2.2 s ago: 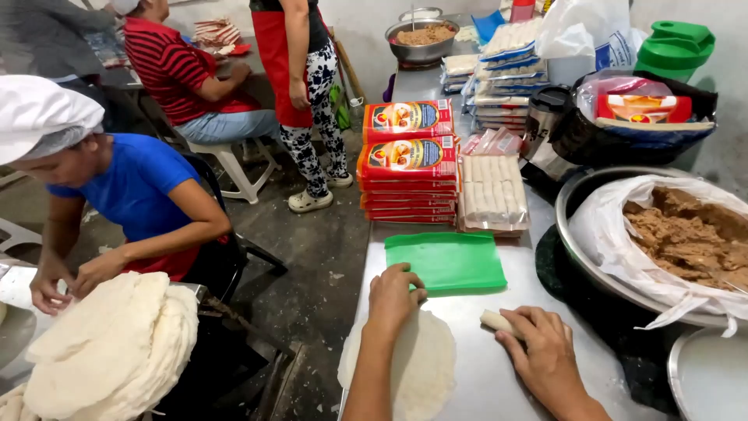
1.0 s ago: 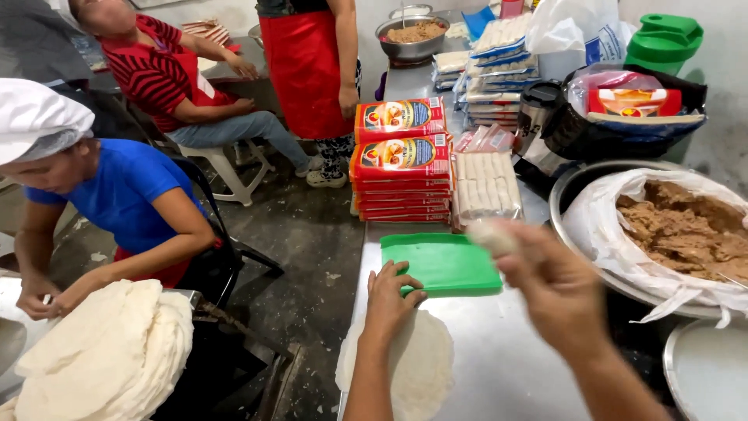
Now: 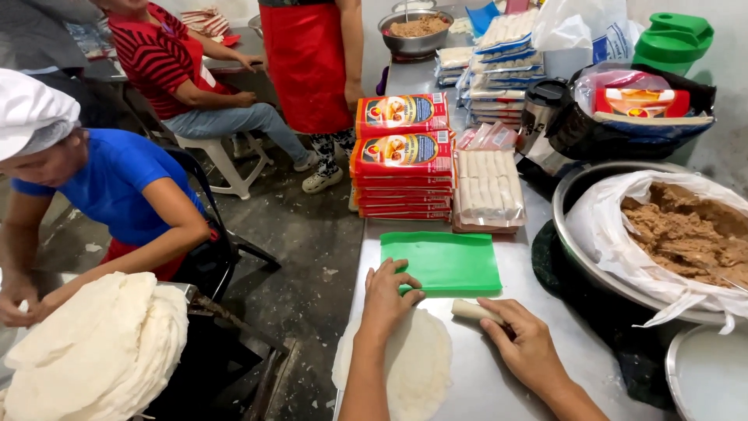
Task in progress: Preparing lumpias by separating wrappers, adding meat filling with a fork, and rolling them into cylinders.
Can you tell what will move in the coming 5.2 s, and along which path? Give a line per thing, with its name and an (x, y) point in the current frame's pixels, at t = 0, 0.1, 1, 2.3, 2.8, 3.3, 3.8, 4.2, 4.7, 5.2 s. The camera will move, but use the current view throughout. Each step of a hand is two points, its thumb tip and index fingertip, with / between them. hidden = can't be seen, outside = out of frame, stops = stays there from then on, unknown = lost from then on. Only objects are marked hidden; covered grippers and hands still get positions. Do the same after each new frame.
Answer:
finished lumpia roll: (473, 310) (472, 312) (400, 233) stops
thin white lumpia wrapper: (399, 361) (399, 361) (399, 361) (395, 360) (444, 392) (472, 371) (478, 371) (478, 374) (480, 381) (482, 382)
left hand: (421, 294)/(421, 293) (421, 295)/(420, 292) (402, 283)/(402, 280) (330, 412)/outside (400, 398)/(391, 380) (404, 361)/(399, 339) (413, 393)/(403, 355) (448, 396)/(416, 347) (464, 405)/(439, 358) (460, 396)/(434, 356)
right hand: (485, 323)/(478, 301) (487, 323)/(478, 302) (413, 240)/(414, 227) (406, 416)/(415, 414) outside (484, 381)/(468, 363) outside/(440, 399) (466, 396)/(461, 400) (470, 390)/(471, 389) (472, 397)/(463, 388)

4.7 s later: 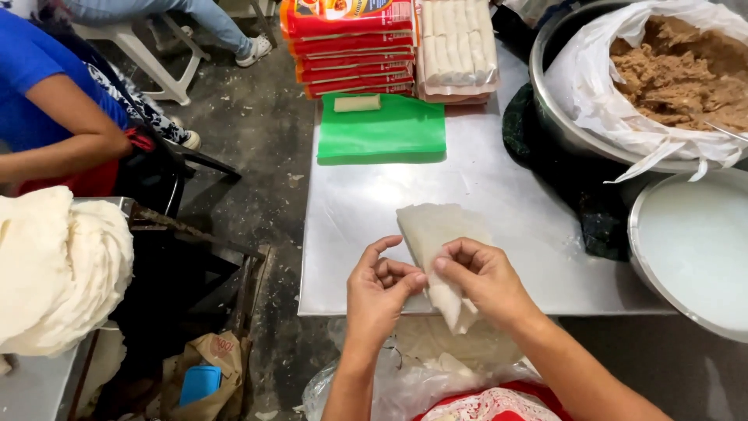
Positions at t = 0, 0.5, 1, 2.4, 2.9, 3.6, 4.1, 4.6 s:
thin white lumpia wrapper: (444, 257) (445, 258) (452, 265) (438, 297) (437, 302) (436, 300) (423, 303) (441, 285)
left hand: (426, 277)/(400, 238) (422, 269)/(394, 234) (422, 264)/(407, 239) (415, 271)/(423, 257) (425, 271)/(421, 254) (410, 270)/(402, 247) (398, 261)/(417, 249) (401, 247)/(412, 242)
right hand: (433, 263)/(434, 262) (434, 269)/(425, 262) (446, 277)/(436, 271) (421, 282)/(427, 252) (435, 270)/(422, 268) (433, 260)/(424, 252) (437, 257)/(436, 270) (458, 243)/(445, 244)

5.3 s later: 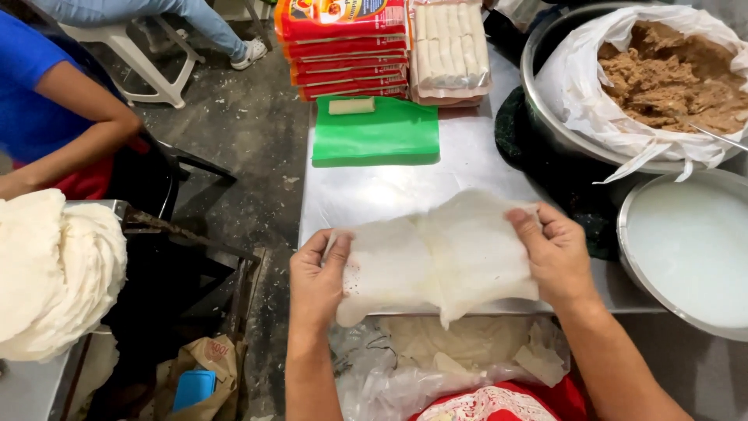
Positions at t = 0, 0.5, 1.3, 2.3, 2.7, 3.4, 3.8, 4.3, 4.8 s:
thin white lumpia wrapper: (485, 251) (501, 232) (484, 251) (478, 258) stops
thin white lumpia wrapper with torn edge: (383, 264) (339, 246) (361, 236) stops
metal fork: (722, 138) (722, 138) (722, 138) (722, 138) (722, 138) (719, 97) outside (694, 92) hidden
left hand: (347, 236)/(357, 238) (309, 195)/(325, 198) (477, 330)/(466, 310) (468, 302)/(470, 313) (469, 304)/(473, 316) (438, 232)/(433, 221) (468, 309)/(471, 310) stops
right hand: (519, 211)/(513, 215) (513, 201)/(503, 180) (621, 277)/(638, 252) (445, 254)/(466, 205) (502, 247)/(498, 192) outside/(747, 119) outside (715, 86)/(716, 87) outside/(732, 87)

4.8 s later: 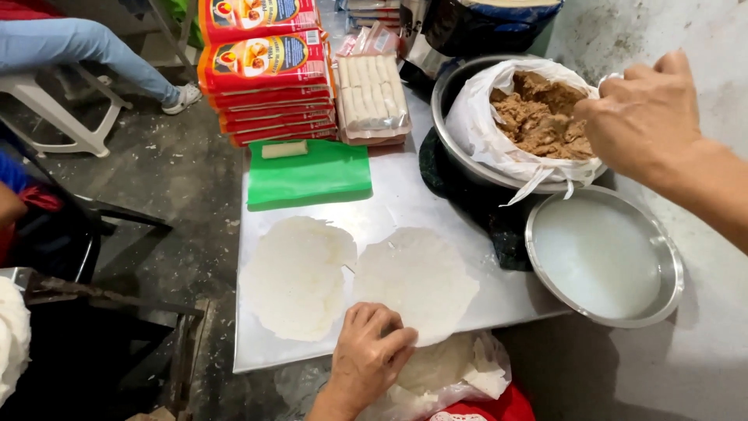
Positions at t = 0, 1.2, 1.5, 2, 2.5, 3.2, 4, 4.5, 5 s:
thin white lumpia wrapper: (415, 284) (415, 284) (415, 284) (415, 284) (415, 284) (415, 284) (410, 273) (406, 270) (404, 269)
metal fork: hidden (477, 303) (439, 316) (444, 301) (439, 294) (580, 123) (598, 173) stops
left hand: (412, 333)/(408, 339) (404, 332)/(405, 342) (403, 335)/(402, 341) (403, 335)/(400, 344) (402, 335)/(400, 344) (415, 339)/(400, 343) (415, 318)/(412, 317) (422, 308)/(418, 302) (406, 301)/(423, 301)
right hand: (606, 105)/(587, 124) (525, 311)/(492, 300) (478, 321)/(447, 311) (484, 310)/(454, 300) (483, 313)/(453, 297) (629, 130)/(602, 122) (421, 316)/(427, 322) (425, 298)/(427, 302) (433, 295)/(419, 296)

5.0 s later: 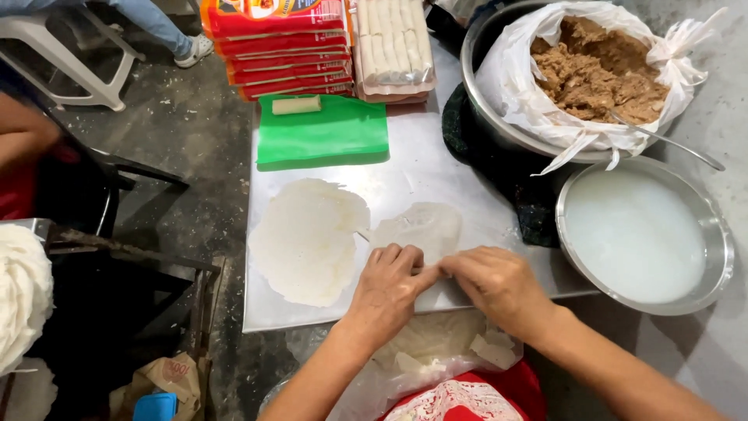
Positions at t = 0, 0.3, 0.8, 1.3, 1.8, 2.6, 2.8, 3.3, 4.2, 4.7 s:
left hand: (421, 270)/(439, 271) (370, 276)/(371, 274) (409, 267)/(422, 258) (432, 279)/(426, 278) (428, 276)/(431, 271) (416, 280)/(423, 259) (418, 267)/(412, 267) (418, 258)/(413, 261) (414, 247)/(412, 247) (407, 237)/(405, 241)
right hand: (451, 265)/(436, 266) (436, 281)/(410, 269) (443, 278)/(417, 271) (642, 233)/(618, 217) (483, 237)/(436, 212) (431, 283)/(429, 268) (425, 273)/(424, 269) (428, 263)/(424, 258) (428, 248)/(422, 249) (440, 238)/(430, 236)

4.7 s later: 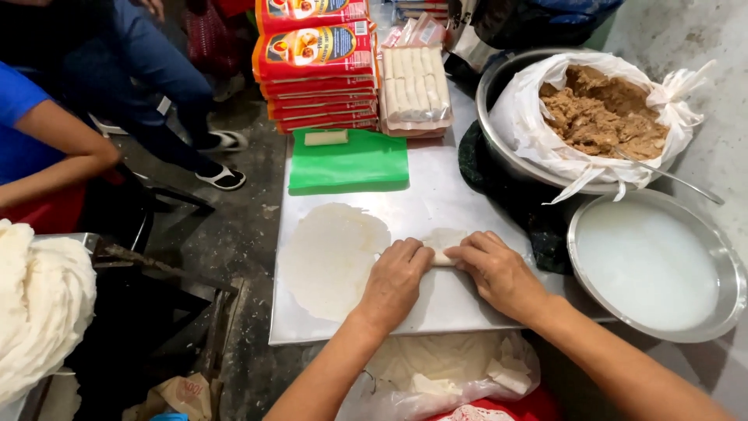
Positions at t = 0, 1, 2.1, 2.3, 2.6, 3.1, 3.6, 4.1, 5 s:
thin white lumpia wrapper: (443, 254) (443, 237) (460, 294) (442, 255) (422, 210) (426, 237) (400, 215) (334, 142) (322, 144)
left hand: (427, 260)/(424, 263) (420, 245)/(424, 240) (423, 295)/(440, 268) (413, 296)/(402, 263) (388, 280)/(384, 260) (410, 243)/(420, 224) (396, 213)/(394, 214) (293, 158)/(288, 144) (306, 155)/(301, 137)
right hand: (458, 260)/(448, 259) (461, 239)/(454, 237) (448, 336)/(425, 307) (420, 265)/(420, 229) (408, 193)/(409, 178) (429, 237)/(415, 231) (411, 218)/(400, 207) (352, 151)/(349, 139) (347, 149)/(342, 139)

